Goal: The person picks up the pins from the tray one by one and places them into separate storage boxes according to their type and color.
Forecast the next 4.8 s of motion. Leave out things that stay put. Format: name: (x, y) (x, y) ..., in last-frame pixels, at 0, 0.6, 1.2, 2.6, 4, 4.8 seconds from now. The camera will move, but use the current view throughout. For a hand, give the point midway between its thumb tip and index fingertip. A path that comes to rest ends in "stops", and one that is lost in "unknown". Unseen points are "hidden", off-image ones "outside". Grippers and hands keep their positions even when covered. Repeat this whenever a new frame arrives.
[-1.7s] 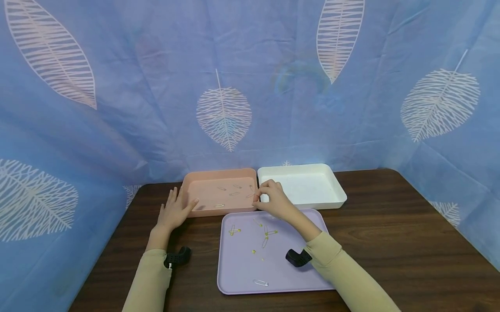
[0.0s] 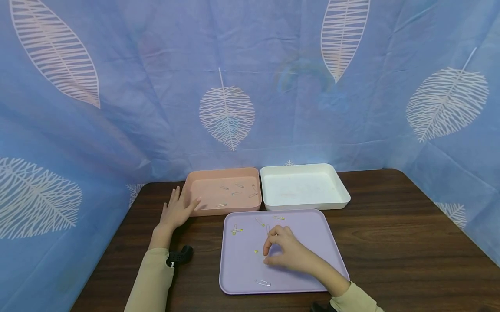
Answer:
silver safety pin: (263, 283) (263, 283) (261, 283) (256, 270) (240, 216) (228, 197)
right hand: (271, 261) (271, 283) (273, 284) (267, 268) (250, 217) (238, 197)

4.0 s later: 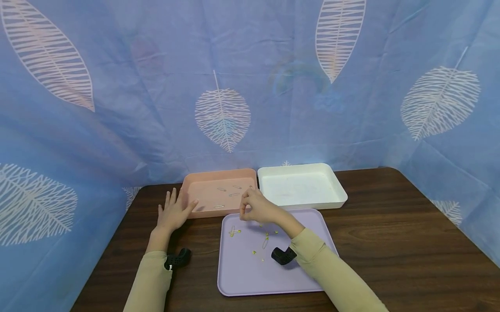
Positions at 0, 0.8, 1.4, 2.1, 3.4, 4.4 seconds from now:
silver safety pin: (238, 218) (226, 199) (223, 194) hidden hidden hidden
right hand: (247, 218) (235, 198) (232, 194) (228, 192) (238, 188) (271, 183)

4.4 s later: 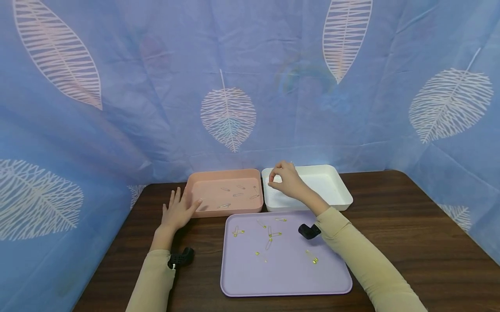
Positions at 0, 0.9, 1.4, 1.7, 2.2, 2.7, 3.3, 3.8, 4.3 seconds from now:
left hand: (199, 193) (199, 193) (199, 193) (198, 191) (209, 189) (233, 212) (242, 225) (241, 228) (239, 231)
right hand: (276, 184) (318, 186) (331, 186) (335, 189) unknown

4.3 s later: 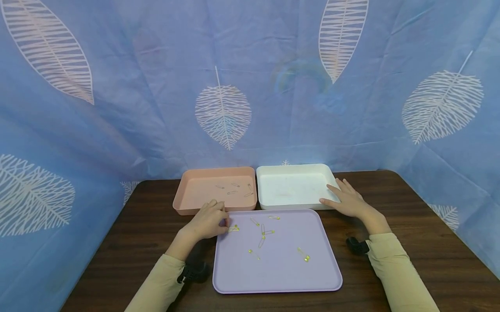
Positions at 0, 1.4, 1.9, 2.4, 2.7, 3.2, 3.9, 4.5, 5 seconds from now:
gold safety pin: (230, 226) (235, 226) (233, 225) (238, 222) (241, 216) (257, 204) (272, 183) (275, 176) (276, 178)
left hand: (233, 229) (239, 229) (234, 231) (238, 224) (243, 216) (256, 203) (271, 183) (276, 177) (279, 177)

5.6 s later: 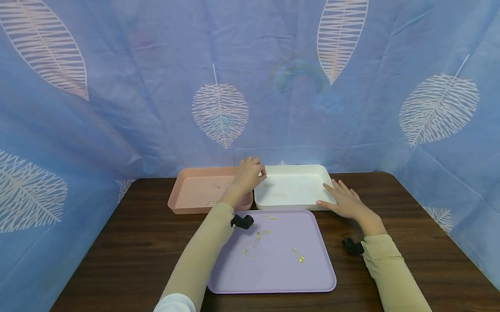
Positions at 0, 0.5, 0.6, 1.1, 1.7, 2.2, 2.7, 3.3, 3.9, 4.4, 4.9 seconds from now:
gold safety pin: (234, 229) (234, 229) (234, 229) (234, 229) (234, 229) (235, 228) (236, 229) (235, 229) (238, 226) (244, 220) (255, 210)
left hand: (271, 177) (251, 184) (248, 187) (238, 207) (236, 225) (235, 230) (235, 230) (234, 230) (236, 225) (243, 218) (254, 207)

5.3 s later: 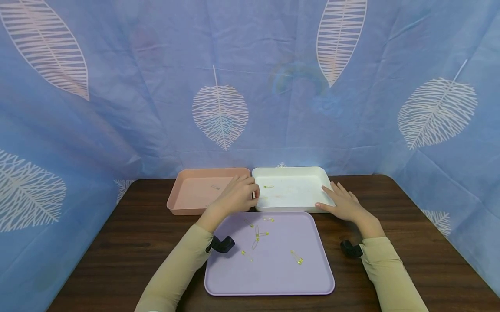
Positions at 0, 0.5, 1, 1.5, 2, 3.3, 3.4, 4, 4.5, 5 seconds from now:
gold safety pin: (262, 200) (273, 189) (279, 185) (284, 182) (285, 181) (279, 184) stops
left hand: (262, 199) (273, 189) (280, 186) (285, 182) (285, 180) (279, 184) (277, 186) (268, 197) (263, 208) (254, 217)

